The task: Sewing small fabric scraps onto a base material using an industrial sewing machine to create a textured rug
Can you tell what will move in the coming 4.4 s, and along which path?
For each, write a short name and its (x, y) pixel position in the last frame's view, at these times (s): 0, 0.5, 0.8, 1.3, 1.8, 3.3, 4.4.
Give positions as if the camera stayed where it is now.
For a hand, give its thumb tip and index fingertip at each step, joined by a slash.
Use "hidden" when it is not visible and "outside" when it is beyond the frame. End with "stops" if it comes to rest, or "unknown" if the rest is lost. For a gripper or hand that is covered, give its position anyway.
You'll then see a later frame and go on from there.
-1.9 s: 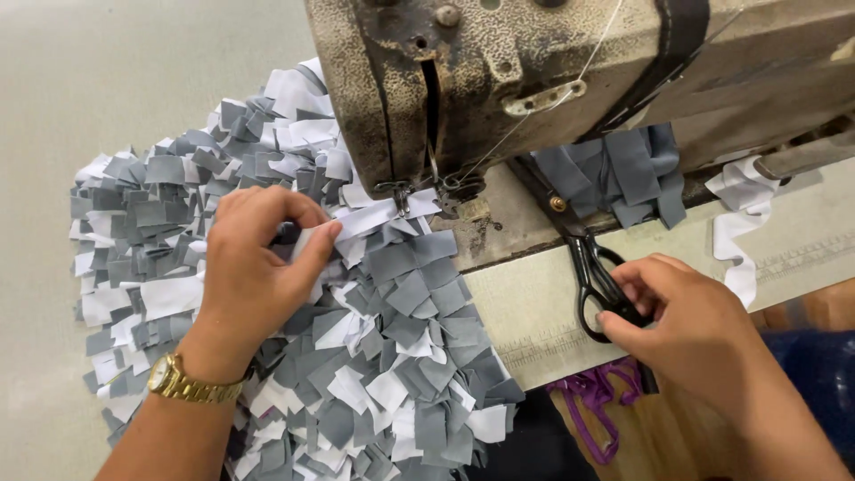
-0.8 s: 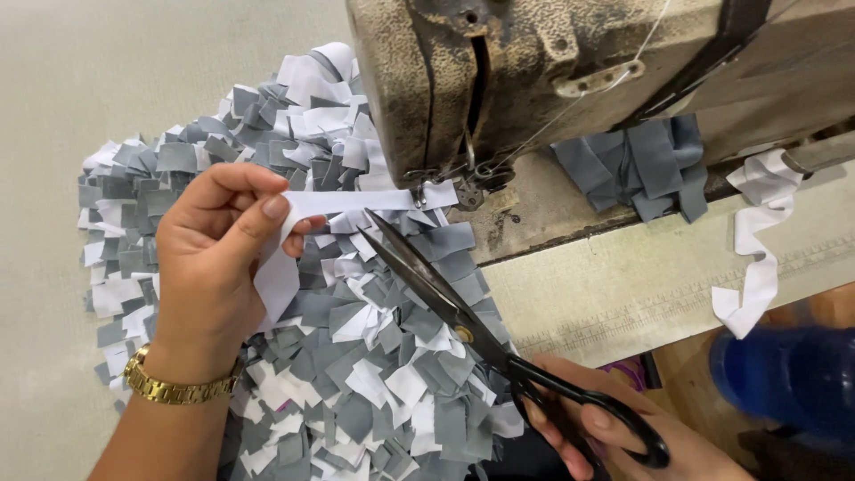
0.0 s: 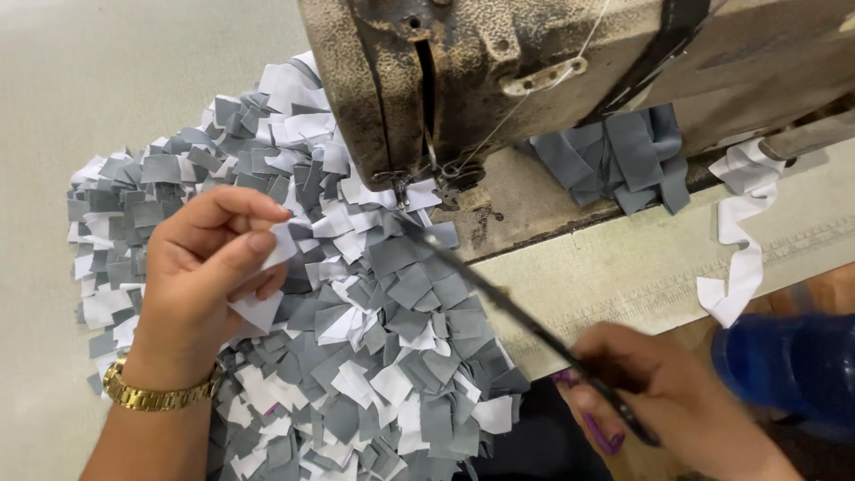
black tailor scissors: (537, 331) (588, 199) (592, 206) stops
white fabric strip: (277, 247) (311, 270) (283, 313) (250, 296) (228, 289) (226, 289) (222, 295)
left hand: (273, 237)/(285, 221) (342, 270)/(356, 255) (484, 359)/(511, 357) (441, 264)/(430, 238) (386, 225)/(370, 238) (399, 253)/(404, 226) (387, 243)/(378, 225)
right hand: (567, 393)/(576, 381) (629, 275)/(635, 231) (575, 313)/(555, 261) (474, 265)/(478, 258) (426, 215)/(459, 215) (430, 238)/(415, 208) (435, 241)/(440, 219)

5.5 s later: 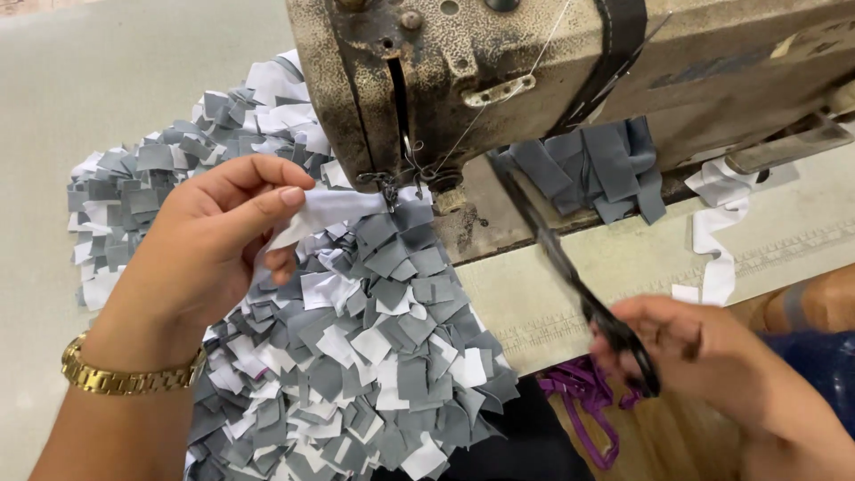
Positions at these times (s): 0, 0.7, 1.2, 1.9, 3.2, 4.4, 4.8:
black tailor scissors: (568, 271) (447, 311) (482, 326) (578, 207) (585, 208) stops
white fabric strip: (305, 216) (301, 243) (254, 310) (185, 283) (237, 301) (221, 302) (231, 305)
left hand: (299, 193)/(310, 194) (285, 242)/(293, 234) (250, 295)/(266, 289) (249, 319)/(199, 315) (356, 264)/(414, 255) (371, 258)/(380, 264) (376, 239)/(363, 246)
right hand: (628, 353)/(600, 332) (511, 350)/(479, 382) (513, 384)/(525, 387) (615, 277)/(620, 236) (434, 237)/(443, 224) (414, 302)/(372, 280) (436, 229)/(439, 221)

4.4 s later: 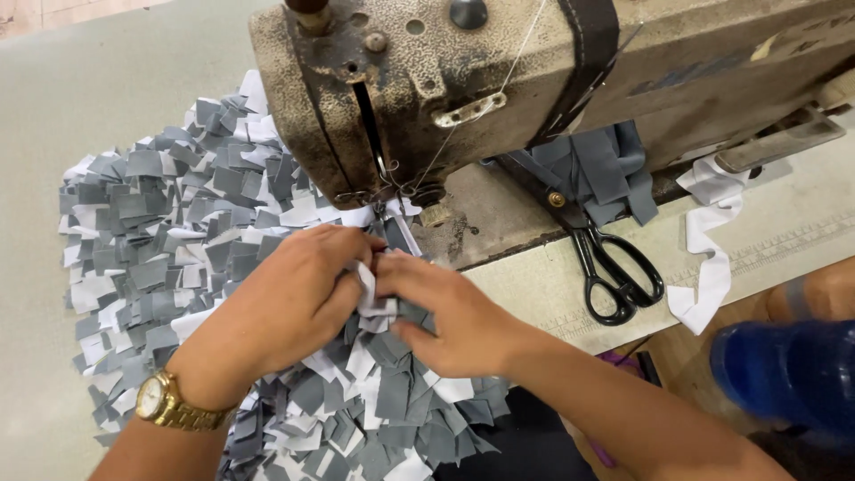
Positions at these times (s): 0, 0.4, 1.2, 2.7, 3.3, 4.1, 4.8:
white fabric strip: (200, 321) (212, 322) (216, 324) (226, 321) (225, 321) (219, 318) (216, 315)
left hand: (353, 272)/(364, 277) (360, 252)/(347, 259) (368, 277)/(364, 279) (352, 265)/(366, 238) (368, 272)/(384, 252) (354, 280)/(377, 252) (353, 282)/(378, 240)
right hand: (398, 315)/(356, 294) (421, 240)/(424, 232) (406, 259)/(397, 262) (421, 248)/(408, 236) (427, 251)/(436, 245) (418, 263)/(409, 230) (413, 262)/(399, 215)

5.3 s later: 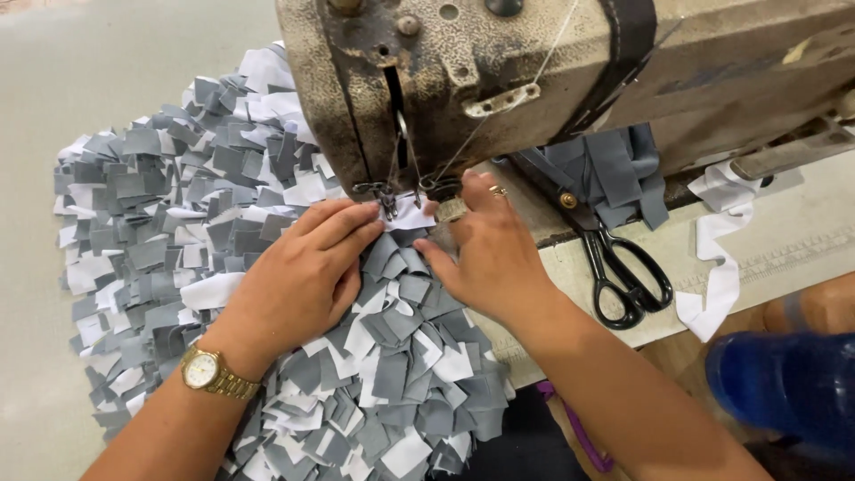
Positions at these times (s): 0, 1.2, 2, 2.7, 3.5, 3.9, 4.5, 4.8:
black tailor scissors: (584, 218) (584, 218) (584, 218) (584, 218) (584, 218) (584, 218) (593, 234) (591, 301)
white fabric strip: (218, 290) (214, 291) (213, 289) (213, 289) (216, 284) (215, 284) (337, 232) (335, 235)
gray and white scrap rug: (281, 281) (280, 273) (286, 275) (287, 284) (292, 302) (294, 313) (293, 301) (293, 301)
left hand: (358, 263)/(383, 224) (358, 260)/(388, 241) (360, 261)/(364, 255) (358, 263)/(362, 254) (353, 264)/(361, 260) (351, 265)/(362, 255) (323, 233)/(334, 221) (321, 259)/(334, 227)
right hand: (419, 247)/(447, 239) (412, 255)/(405, 243) (422, 248)/(406, 221) (419, 247)/(413, 219) (430, 250)/(421, 212) (439, 255)/(430, 212) (625, 302)/(628, 274) (693, 363)/(645, 350)

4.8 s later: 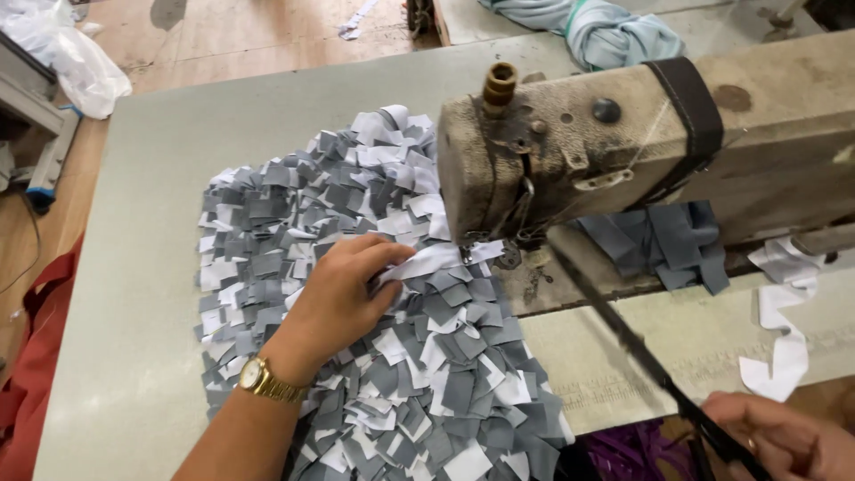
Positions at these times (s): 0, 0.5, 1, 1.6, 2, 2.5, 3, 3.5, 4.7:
black tailor scissors: (641, 354) (531, 398) (505, 362) (504, 359) (625, 361) (624, 268) (632, 270) stops
white fabric strip: (414, 263) (414, 251) (412, 268) (412, 277) (398, 302) (412, 308) (502, 393) (444, 362) (464, 290)
left hand: (399, 282)/(414, 256) (403, 264)/(408, 243) (390, 282)/(400, 281) (375, 302)/(391, 315) (393, 294)/(400, 294) (417, 314)/(422, 310) (491, 362)/(504, 346) (417, 338)/(447, 293) (466, 308)/(458, 311)
right hand: (751, 429)/(698, 412) (627, 470)/(592, 423) (568, 415)/(530, 409) (556, 405)/(532, 404) (704, 449)/(673, 416) (649, 334)/(660, 299) (529, 385)/(526, 378) (452, 373)/(469, 308) (500, 281)/(494, 296)

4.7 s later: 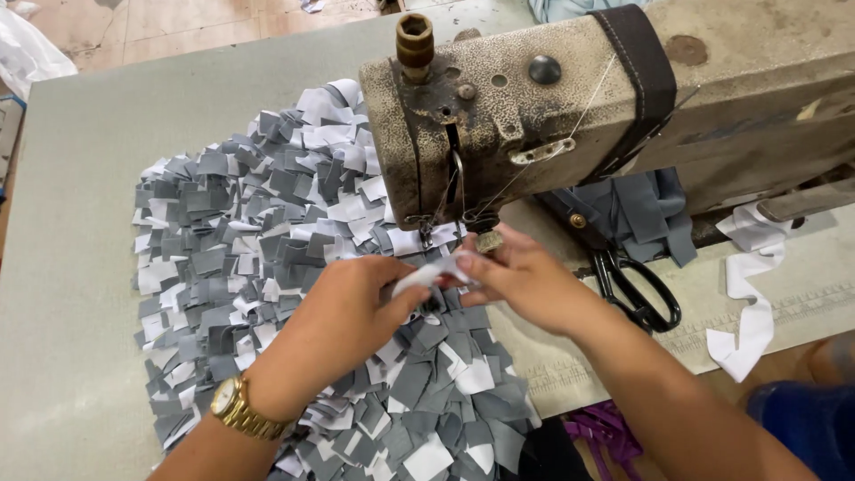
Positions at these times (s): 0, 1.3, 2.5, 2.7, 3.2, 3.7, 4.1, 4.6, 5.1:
black tailor scissors: (590, 238) (590, 238) (590, 238) (590, 238) (590, 238) (602, 270) (595, 367) (491, 375) (469, 374)
white fabric strip: (425, 275) (423, 250) (421, 253) (425, 255) (430, 254) (388, 268) (390, 267) (372, 259) (366, 262)
left hand: (425, 294)/(419, 297) (410, 288)/(421, 271) (412, 287)/(422, 271) (412, 285)/(423, 270) (413, 286)/(424, 273) (387, 269)/(366, 267) (379, 264)/(370, 275) (352, 251)/(354, 267) (350, 256)/(350, 273)
right hand: (462, 263)/(458, 278) (481, 247)/(489, 237) (461, 272)/(448, 256) (464, 269)/(449, 254) (481, 281)/(456, 253) (629, 354)/(645, 312) (674, 457)/(630, 417) (576, 424)/(516, 422) (554, 440)/(504, 445)

